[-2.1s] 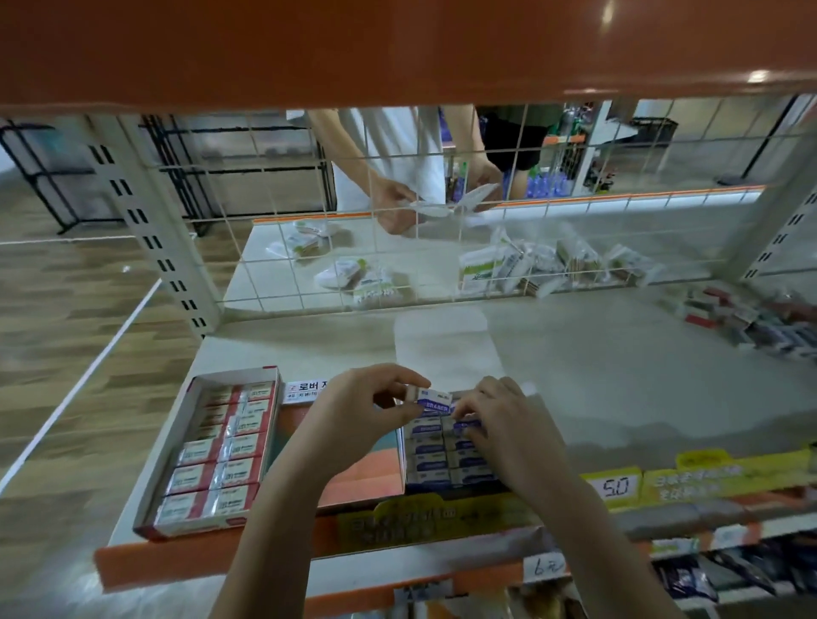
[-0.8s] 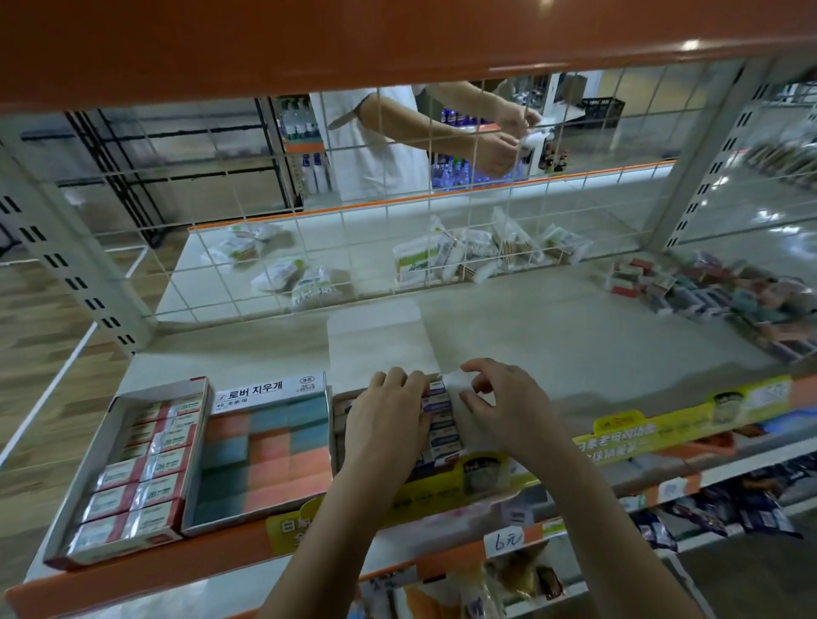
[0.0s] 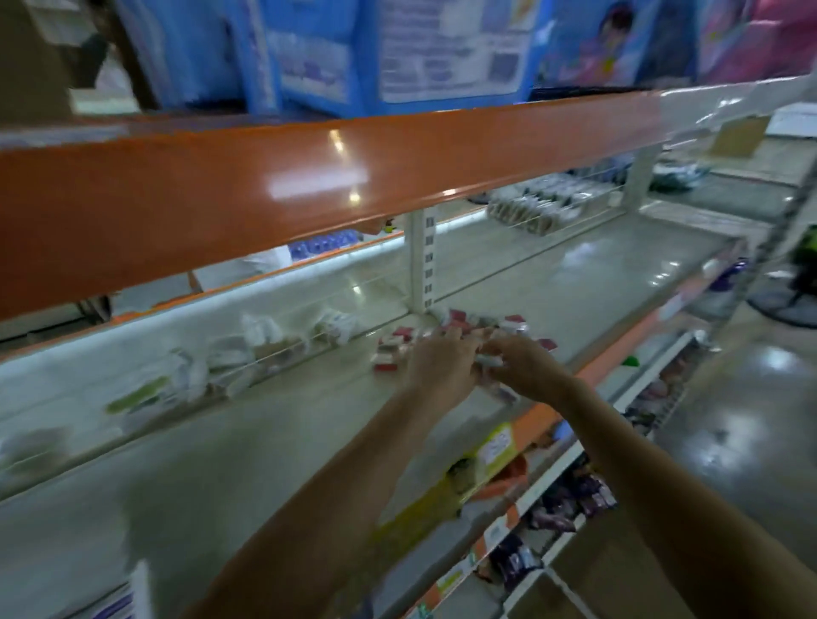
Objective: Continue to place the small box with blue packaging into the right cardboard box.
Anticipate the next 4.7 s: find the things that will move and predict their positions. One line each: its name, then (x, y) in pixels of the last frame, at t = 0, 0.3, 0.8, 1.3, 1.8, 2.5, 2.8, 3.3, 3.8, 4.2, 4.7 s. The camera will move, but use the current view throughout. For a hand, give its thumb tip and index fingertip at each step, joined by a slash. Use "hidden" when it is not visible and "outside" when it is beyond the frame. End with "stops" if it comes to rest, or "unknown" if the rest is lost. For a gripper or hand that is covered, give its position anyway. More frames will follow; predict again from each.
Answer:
red and white boxed eraser: hidden (518, 319) (518, 319) (518, 318) (519, 308) (517, 316) (515, 318) (512, 307) (442, 330) (294, 448) outside
red and white boxed eraser: hidden hidden (550, 337) (563, 336) (566, 323) (553, 323) (551, 320) (549, 312) (482, 328) (346, 431) outside
left hand: (480, 361)/(472, 338) (520, 318)/(512, 310) (513, 316)/(510, 311) (509, 321)/(507, 319) (518, 315)/(516, 303) (511, 312)/(512, 305) (510, 315)/(510, 307) (507, 307)/(510, 299) (438, 333)/(436, 322) (284, 451)/(285, 436) outside
right hand: (491, 375)/(486, 373) (546, 339)/(538, 327) (542, 345)/(540, 331) (559, 341)/(559, 332) (558, 328)/(561, 320) (549, 325)/(553, 319) (549, 325)/(550, 316) (545, 315)/(542, 307) (485, 325)/(485, 342) (343, 418)/(339, 428) outside

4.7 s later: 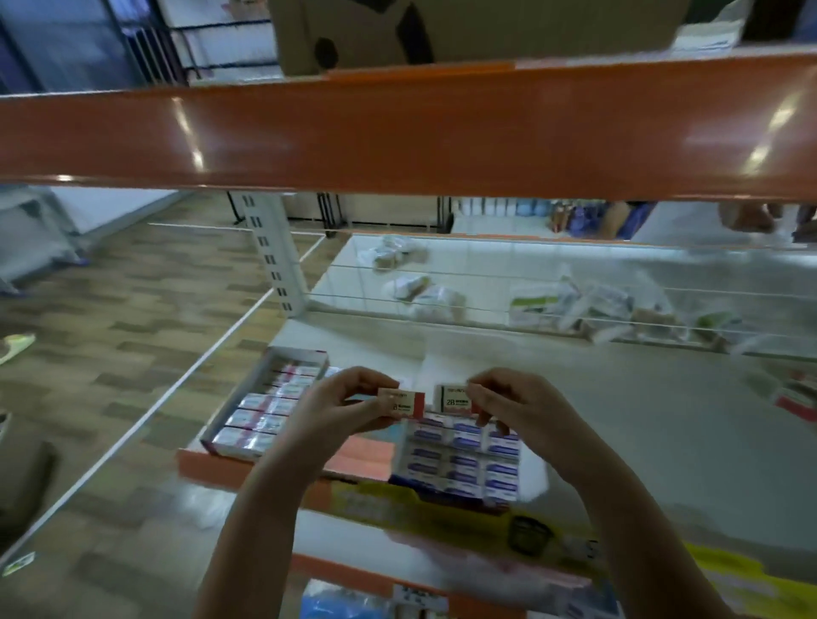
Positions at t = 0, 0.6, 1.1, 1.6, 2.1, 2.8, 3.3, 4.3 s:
red and white boxed eraser: (402, 403) (233, 375) (217, 369) (212, 376) (258, 360) (300, 372) (300, 375) hidden
red and white boxed eraser: (456, 400) (256, 368) (246, 375) (251, 384) (252, 382) hidden hidden hidden
left hand: (391, 399)/(395, 390) (228, 369)/(235, 362) (207, 367)/(216, 361) (205, 373)/(214, 369) (252, 356)/(255, 350) (297, 364)/(303, 361) (318, 346)/(322, 343) outside
right hand: (467, 389)/(460, 398) (278, 363)/(280, 364) (264, 368)/(263, 367) (269, 375)/(273, 378) (302, 346)/(299, 347) (327, 352)/(328, 349) (333, 349)/(335, 336) outside

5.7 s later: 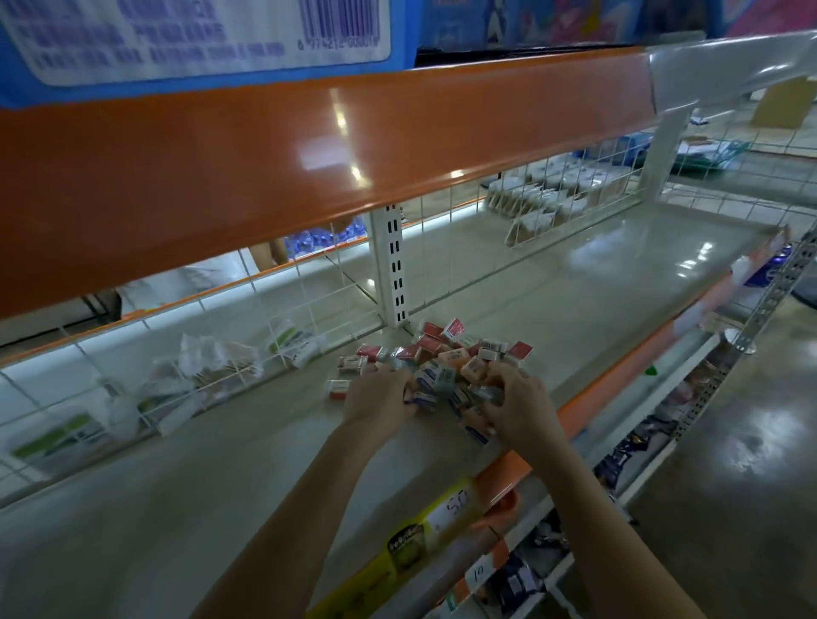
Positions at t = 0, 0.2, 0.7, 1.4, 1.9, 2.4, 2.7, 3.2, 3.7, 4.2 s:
blue and white boxed eraser: (423, 398) (428, 400) (351, 431) outside outside outside outside outside outside hidden
light blue eraser: (489, 393) (484, 393) (391, 420) outside outside outside outside outside outside outside
left hand: (415, 396)/(411, 377) (426, 398)/(419, 384) (348, 439)/(345, 429) outside outside outside outside outside outside outside
right hand: (481, 399)/(484, 369) (487, 403)/(483, 372) (410, 400)/(399, 414) outside outside outside outside outside outside outside

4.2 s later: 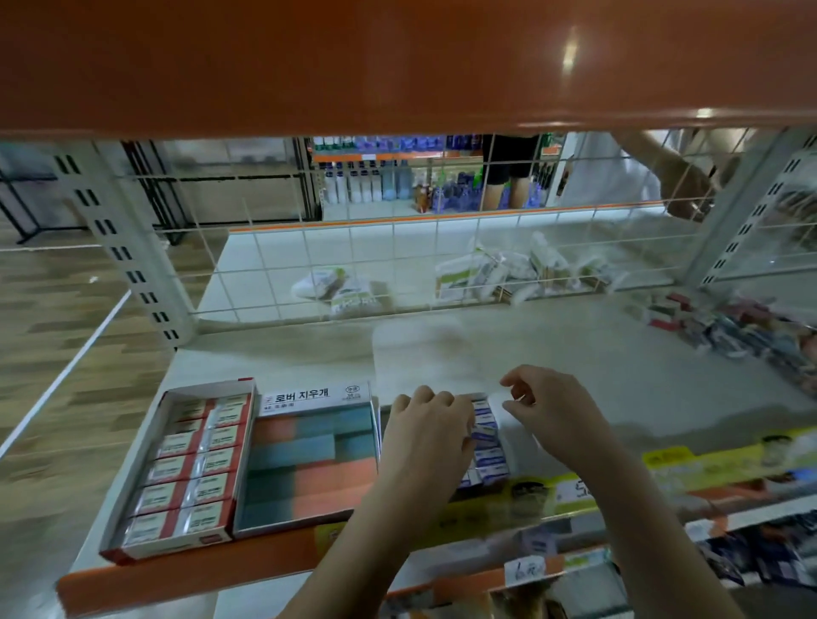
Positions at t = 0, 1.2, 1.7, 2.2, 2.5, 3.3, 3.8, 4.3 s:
light blue eraser: hidden hidden hidden (793, 342) (795, 338) (773, 331) (601, 372) (373, 408)
red and white boxed eraser: hidden hidden hidden outside outside outside (637, 363) (425, 385)
left hand: (482, 419)/(472, 398) (703, 369)/(689, 348) outside (806, 353)/(804, 323) (810, 346)/(812, 324) (751, 327)/(764, 322) (579, 369)/(585, 359) (348, 409)/(358, 399)
right hand: (502, 397)/(501, 376) (698, 369)/(683, 345) outside outside outside outside (642, 355)/(640, 366) (430, 375)/(427, 390)

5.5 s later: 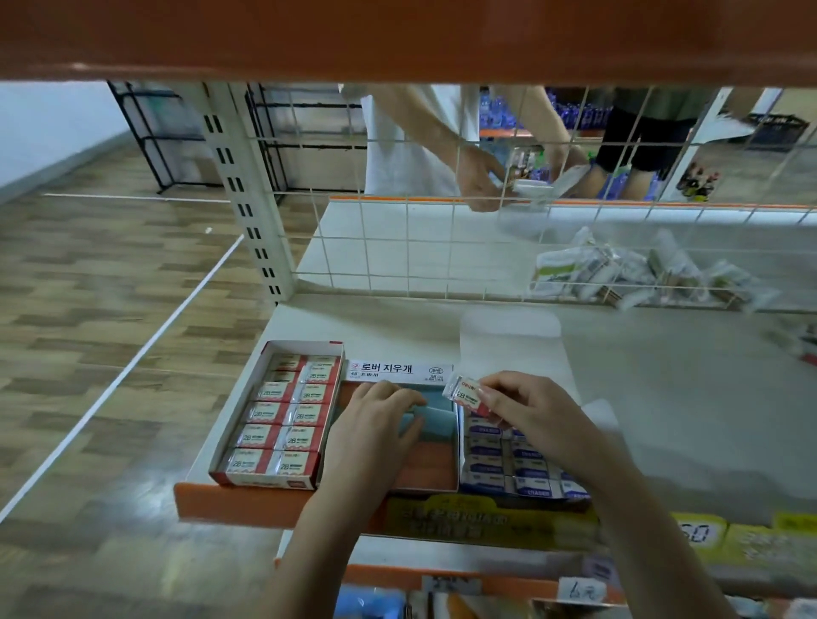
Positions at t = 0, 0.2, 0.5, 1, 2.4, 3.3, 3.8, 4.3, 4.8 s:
light blue eraser: (411, 419) (408, 426) (415, 424) (409, 435) (355, 420) (355, 420) (355, 420) hidden hidden
red and white boxed eraser: (468, 394) (473, 395) (477, 395) (468, 398) (318, 350) (274, 374) hidden hidden hidden
left hand: (428, 404)/(427, 385) (437, 418)/(433, 379) (437, 419)/(444, 385) (439, 442)/(439, 410) (321, 460)/(323, 429) (308, 460)/(320, 432) (460, 313)/(462, 293) outside outside
right hand: (476, 388)/(463, 391) (481, 388)/(467, 392) (486, 387)/(472, 393) (477, 390)/(463, 393) (321, 339)/(320, 337) (276, 361)/(274, 359) (466, 309)/(457, 291) outside outside

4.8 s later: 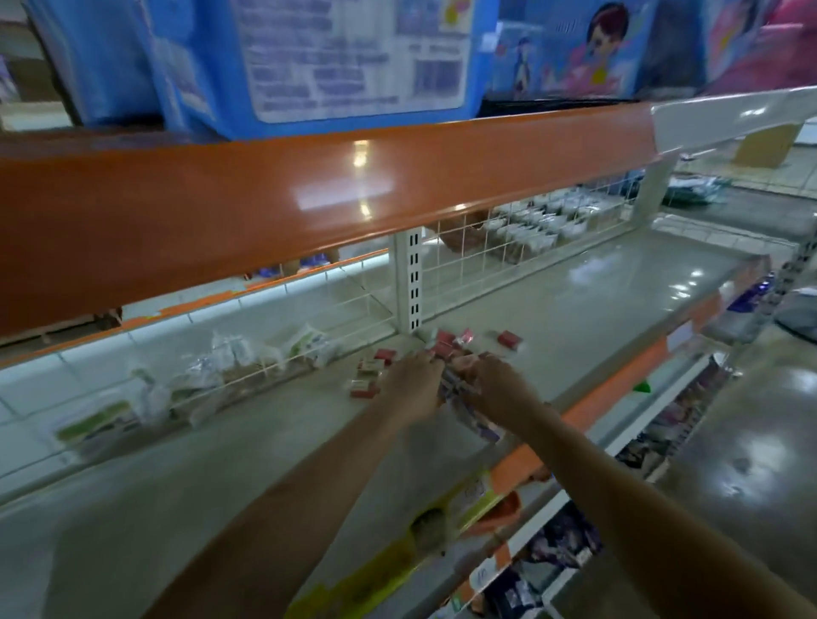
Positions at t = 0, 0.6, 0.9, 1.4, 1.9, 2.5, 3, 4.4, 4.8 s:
blue and white boxed eraser: hidden (440, 380) (410, 383) (232, 482) outside outside outside hidden hidden
blue and white boxed eraser: hidden (469, 391) (452, 385) (285, 446) outside outside outside hidden hidden
left hand: (437, 385)/(434, 364) (445, 383)/(436, 362) (414, 391)/(402, 369) (220, 498)/(220, 480) outside outside outside (460, 412)/(458, 377) (470, 360)/(465, 341)
right hand: (457, 391)/(459, 373) (462, 386)/(466, 366) (445, 390)/(447, 378) (284, 457)/(276, 440) outside outside outside (478, 408)/(474, 378) (518, 386)/(520, 371)

